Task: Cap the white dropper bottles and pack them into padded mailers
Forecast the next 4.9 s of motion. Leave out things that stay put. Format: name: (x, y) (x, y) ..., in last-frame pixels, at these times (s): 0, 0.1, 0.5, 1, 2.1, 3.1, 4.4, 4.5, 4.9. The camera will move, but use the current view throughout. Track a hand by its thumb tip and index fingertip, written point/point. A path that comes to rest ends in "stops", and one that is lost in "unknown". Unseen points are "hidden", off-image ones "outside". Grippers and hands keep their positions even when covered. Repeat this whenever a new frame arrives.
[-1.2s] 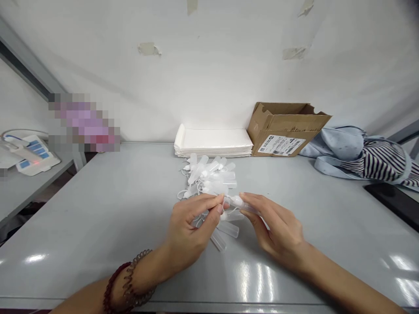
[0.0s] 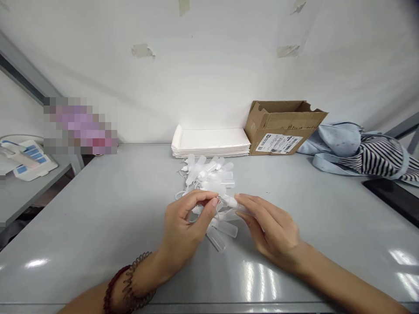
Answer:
white padded mailer: (211, 139) (211, 139) (211, 139) (211, 139) (211, 139) (208, 137) (252, 212) (254, 211) (267, 188)
left hand: (215, 201)/(221, 198) (215, 201)/(220, 202) (214, 202)/(219, 207) (214, 204)/(221, 210) (201, 183)/(201, 187) (177, 165)/(180, 163) (238, 214)/(235, 214) (245, 211)/(232, 224) (211, 188)/(204, 207)
right hand: (247, 212)/(234, 199) (247, 212)/(235, 199) (248, 214)/(234, 200) (249, 214)/(234, 201) (244, 197)/(241, 179) (210, 152)/(209, 137) (246, 215)/(240, 175) (253, 209)/(249, 172) (271, 194)/(248, 172)

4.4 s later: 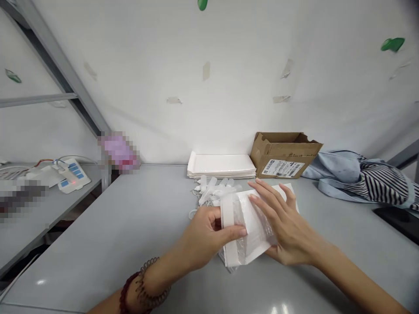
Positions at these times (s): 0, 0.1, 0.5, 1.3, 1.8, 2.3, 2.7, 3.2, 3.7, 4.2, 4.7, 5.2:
white padded mailer: (258, 222) (259, 222) (269, 207) (290, 208) (284, 213) (282, 211) (283, 218) (281, 217) (284, 207) (287, 227) stops
white dropper bottle: hidden hidden hidden (230, 197) (252, 217) hidden hidden hidden hidden hidden hidden hidden
white dropper bottle: hidden hidden hidden hidden hidden (225, 211) (235, 212) hidden hidden hidden hidden hidden
white dropper bottle: hidden hidden hidden (230, 222) (230, 222) (230, 222) (230, 225) (230, 227) (230, 229) (243, 227) (238, 232) hidden
left hand: (248, 230)/(245, 231) (253, 228)/(243, 240) (224, 207)/(218, 224) (221, 204)/(227, 208) (222, 207)/(236, 201) (222, 216)/(228, 208) (231, 217)/(232, 212) (230, 228)/(250, 226) (219, 229)/(230, 227) (238, 228)/(243, 223) (244, 234)/(241, 231) (243, 236)/(243, 252)
right hand: (254, 235)/(248, 197) (261, 230)/(255, 194) (277, 216)/(255, 194) (280, 216)/(255, 185) (273, 222)/(252, 192) (267, 220)/(256, 190) (265, 226)/(247, 197) (263, 225)/(249, 196) (273, 217)/(262, 185) (264, 234)/(241, 204) (264, 240)/(240, 208) (257, 243)/(237, 211)

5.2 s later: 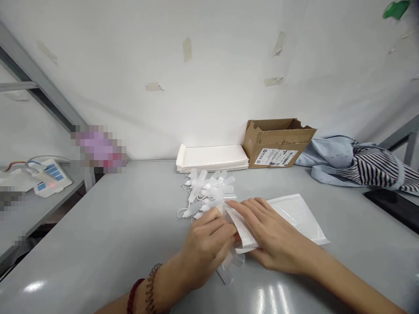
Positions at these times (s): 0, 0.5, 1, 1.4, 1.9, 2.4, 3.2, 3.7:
white padded mailer: (275, 223) (273, 221) (267, 237) (259, 224) (267, 215) (279, 218) (303, 185) (290, 181)
left hand: (234, 230)/(233, 247) (235, 224)/(233, 224) (240, 240)/(237, 241) (225, 217)/(222, 225) (219, 217)/(232, 212) (228, 226)/(239, 218) (220, 207)/(220, 190) (215, 203)/(214, 186)
right hand: (249, 236)/(227, 204) (253, 229)/(234, 196) (248, 260)/(218, 222) (245, 232)/(227, 213) (249, 220)/(235, 213) (271, 268)/(235, 248) (247, 176)/(248, 171) (242, 178)/(241, 170)

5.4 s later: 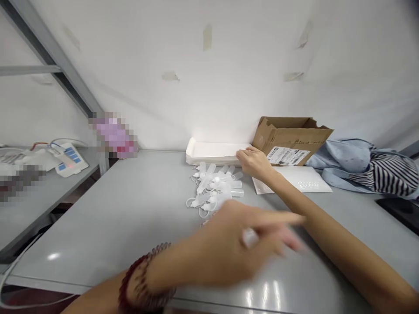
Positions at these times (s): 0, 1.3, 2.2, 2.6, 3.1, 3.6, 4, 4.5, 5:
white padded mailer: (221, 151) (267, 211) (287, 188) (281, 200) (284, 199) (286, 210) (288, 210) (289, 206) (282, 212)
bunch of white dropper bottles: (230, 255) (230, 255) (232, 248) (233, 247) (232, 226) (225, 205) (228, 205) (236, 204) hidden
white dropper bottle: hidden hidden (239, 222) (240, 223) (244, 224) (242, 229) stops
left hand: (230, 211)/(234, 215) (236, 211)/(226, 220) (228, 259)/(228, 244) (232, 266)/(232, 244) (231, 243)/(222, 234) (217, 211)/(220, 206) (216, 207)/(224, 210) (223, 202)/(229, 195) (228, 209)/(230, 220)
right hand: (234, 161)/(234, 155) (262, 216)/(243, 194) (271, 197)/(263, 175) (264, 204)/(251, 180) (264, 205)/(250, 180) (257, 216)/(242, 186) (255, 216)/(242, 186) (257, 211)/(247, 180) (256, 219)/(236, 191)

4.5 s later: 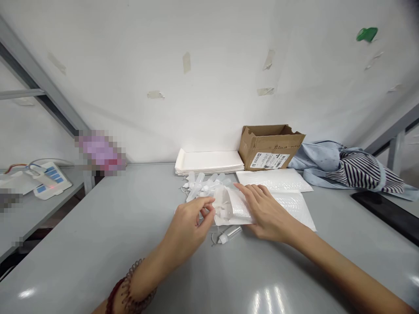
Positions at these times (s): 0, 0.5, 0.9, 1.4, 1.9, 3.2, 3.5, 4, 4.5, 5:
white padded mailer: (264, 209) (258, 214) (256, 213) (273, 191) (261, 209) (258, 216) (258, 219) (266, 221) (261, 216) (267, 214)
white dropper bottle: (230, 235) (232, 238) (234, 240) (235, 242) (226, 215) hidden hidden hidden hidden hidden
left hand: (211, 211)/(217, 203) (216, 218)/(219, 229) (220, 225)/(224, 243) (228, 250)/(227, 250) (220, 225)/(218, 224) (227, 236)/(234, 251) (230, 250)/(238, 260) (214, 230)/(223, 236) (221, 221)/(217, 229) (221, 217)/(214, 230)
right hand: (246, 216)/(233, 187) (244, 224)/(223, 199) (246, 219)/(224, 198) (268, 199)/(249, 179) (256, 215)/(233, 198) (249, 230)/(225, 206) (248, 235)/(222, 211) (244, 239)/(222, 209) (230, 235)/(224, 222) (247, 237)/(235, 229)

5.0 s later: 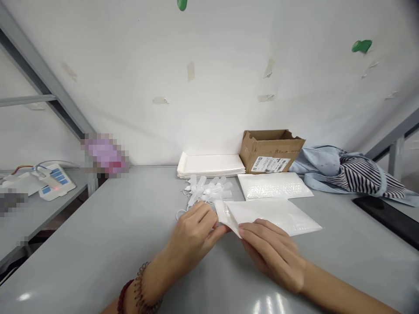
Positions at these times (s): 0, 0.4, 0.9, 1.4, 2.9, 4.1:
white padded mailer: (268, 217) (273, 221) (277, 225) (279, 224) (282, 224) (291, 182)
left hand: (223, 220)/(216, 233) (229, 227)/(237, 219) (218, 234)/(232, 239) (231, 238)/(240, 242) (238, 241)/(252, 235) (251, 185)/(252, 189)
right hand: (249, 240)/(237, 231) (252, 245)/(236, 244) (245, 218)/(249, 226) (243, 220)/(247, 225) (241, 203)/(242, 208) (337, 161)/(330, 174)

